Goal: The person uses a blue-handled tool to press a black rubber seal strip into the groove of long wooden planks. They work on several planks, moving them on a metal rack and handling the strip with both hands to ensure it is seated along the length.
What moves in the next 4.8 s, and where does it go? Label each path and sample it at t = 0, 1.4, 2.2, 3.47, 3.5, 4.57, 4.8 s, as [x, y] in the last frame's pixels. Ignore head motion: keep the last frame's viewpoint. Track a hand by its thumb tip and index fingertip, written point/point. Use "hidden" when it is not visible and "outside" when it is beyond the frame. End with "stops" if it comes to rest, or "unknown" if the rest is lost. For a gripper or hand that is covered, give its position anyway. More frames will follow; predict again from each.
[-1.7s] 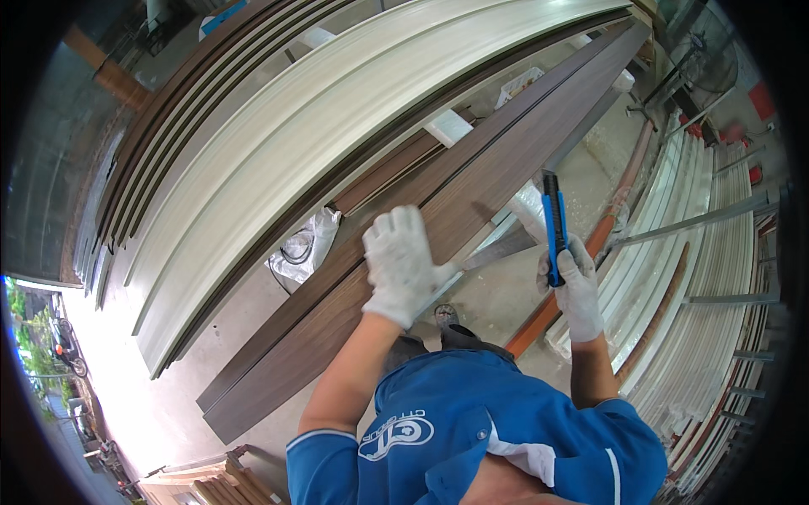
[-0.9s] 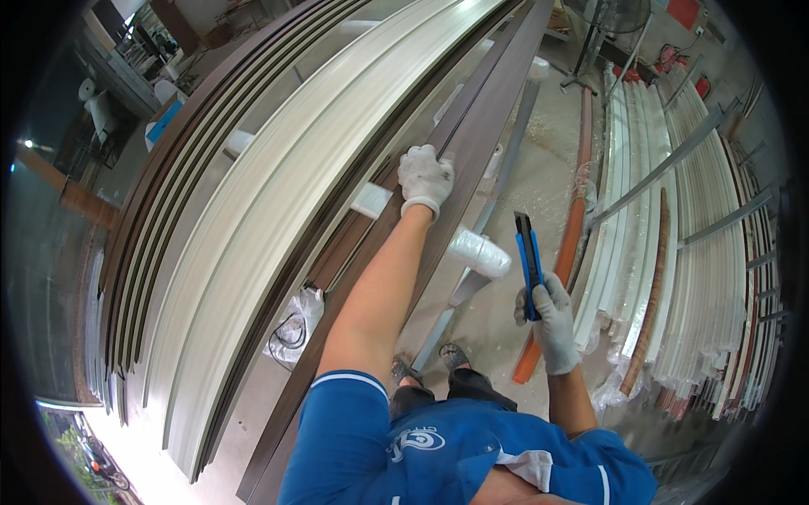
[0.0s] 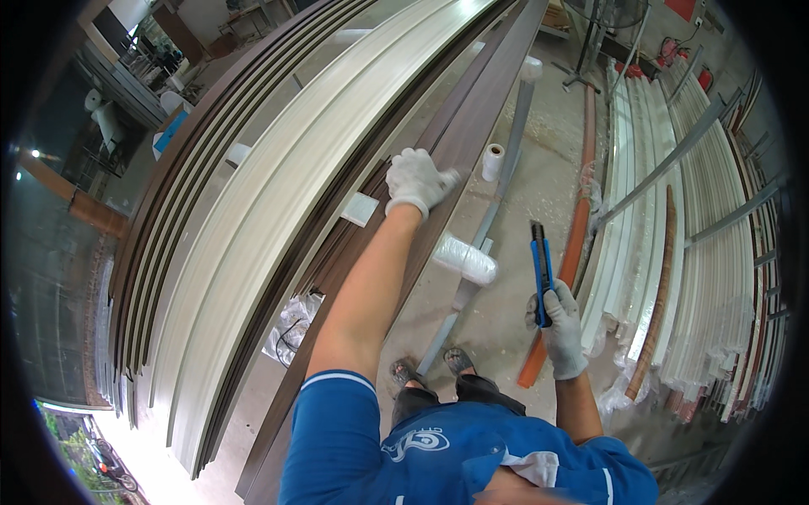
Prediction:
blue utility knife: [541, 271] [522, 203] [320, 330] [383, 222] [380, 217] [454, 98] [421, 149]
left hand: [457, 176]/[422, 168] [492, 282]/[476, 268] [366, 326]/[369, 341] [458, 174]/[424, 203] [473, 151]/[433, 167] [444, 161]/[440, 210] [446, 157]/[442, 204]
right hand: [549, 289]/[538, 284] [530, 184]/[512, 175] [327, 325]/[316, 324] [387, 215]/[372, 223] [388, 211]/[373, 219] [461, 96]/[448, 99] [430, 143]/[416, 153]

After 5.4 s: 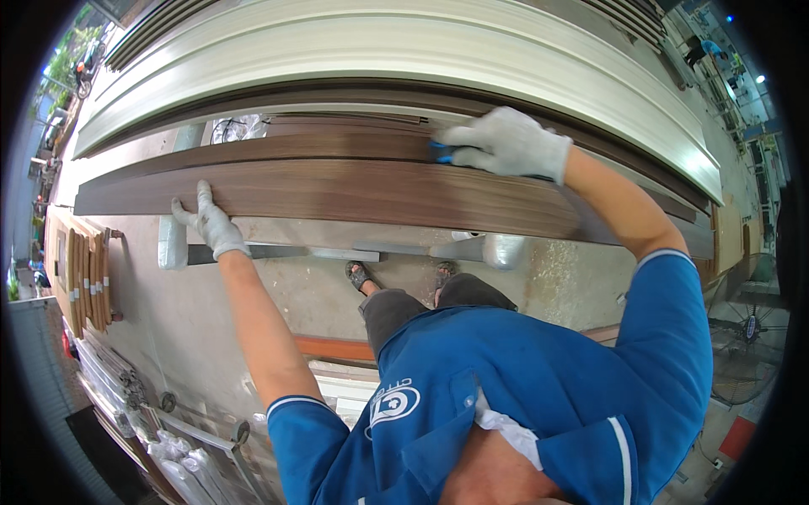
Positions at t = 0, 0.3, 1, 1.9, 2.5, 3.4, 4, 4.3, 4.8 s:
blue utility knife: [444, 151] [560, 173] [665, 244] [669, 234] [661, 229] [504, 161] [668, 204] [659, 205] [614, 187]
left hand: [202, 181]/[177, 200] [198, 185]/[169, 195] [535, 232]/[533, 167] [540, 175]/[527, 165] [537, 176]/[533, 169] [496, 237]/[487, 184] [491, 238]/[480, 183] [485, 237]/[474, 176] [493, 237]/[482, 177]
right hand: [455, 162]/[441, 142] [570, 186]/[558, 162] [665, 246]/[668, 230] [672, 232]/[671, 215] [664, 228]/[660, 211] [511, 168]/[505, 158] [667, 207]/[664, 192] [656, 205]/[655, 197] [612, 187]/[609, 181]

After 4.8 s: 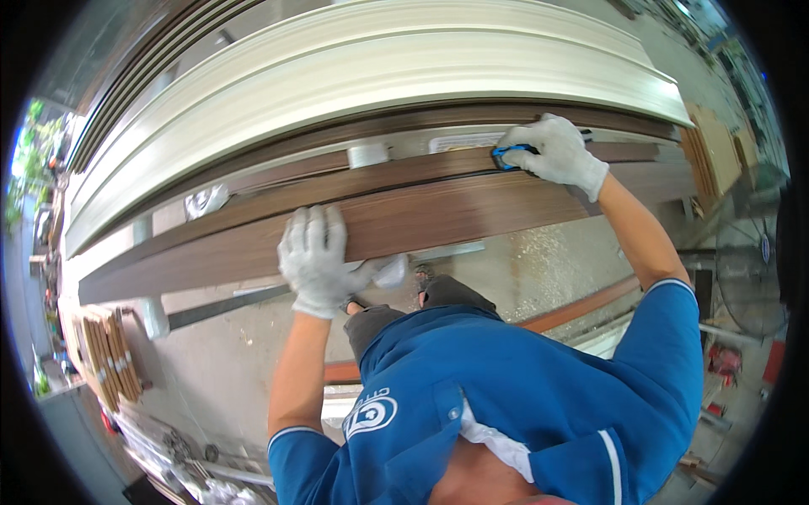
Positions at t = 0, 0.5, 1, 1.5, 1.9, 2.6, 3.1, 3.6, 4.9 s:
blue utility knife: [513, 155] [307, 188] [126, 341] [135, 362] [107, 326] [102, 321] [106, 309] [105, 299] [131, 303]
long dark brown grooved plank: [386, 211] [386, 211] [386, 211] [386, 211] [386, 211] [386, 211] [386, 211] [386, 211] [114, 280]
black rubber seal strip: hidden [156, 283] [156, 283] [156, 283] [156, 283] [156, 283] [140, 279] [134, 277] [103, 269]
left hand: [375, 256]/[333, 207] [393, 258]/[360, 228] [154, 361]/[152, 341] [135, 372]/[132, 369] [101, 348]/[104, 343] [103, 303]/[102, 299] [98, 295]/[103, 293] [87, 304]/[91, 311] [84, 277]/[93, 275]
right hand: [508, 157]/[505, 150] [298, 194]/[304, 183] [101, 332]/[108, 330] [137, 356]/[133, 355] [110, 327]/[114, 325] [103, 326]/[106, 323] [107, 316]/[109, 310] [104, 303]/[108, 301] [122, 293]/[132, 292]

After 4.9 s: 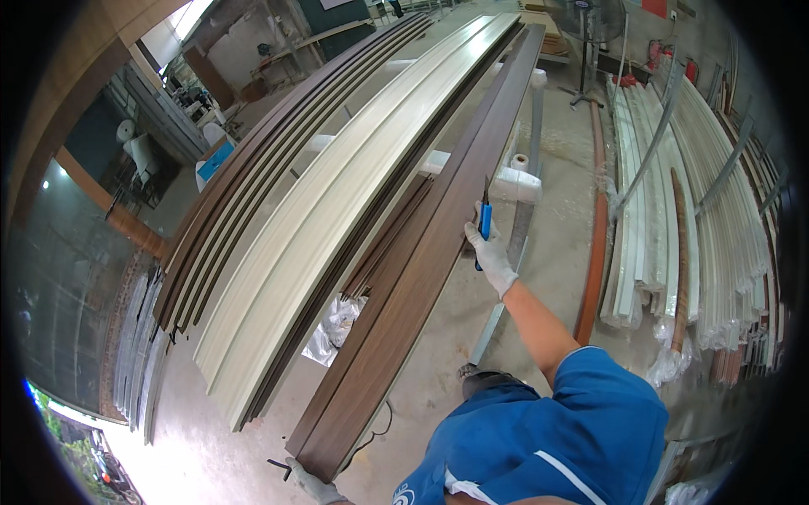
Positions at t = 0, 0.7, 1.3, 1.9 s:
blue utility knife: [484, 222] [474, 197] [483, 184] [512, 190]
long dark brown grooved plank: [449, 208] [454, 209] [476, 226] [467, 250]
black rubber seal strip: [293, 471] [288, 472] [302, 498] [309, 494]
left hand: [289, 452]/[299, 451] [280, 425]/[290, 429] [287, 444]/[299, 449] [294, 455]/[297, 457]
right hand: [465, 224]/[478, 204] [454, 202]/[465, 184] [472, 192]/[474, 177] [514, 165]/[499, 170]

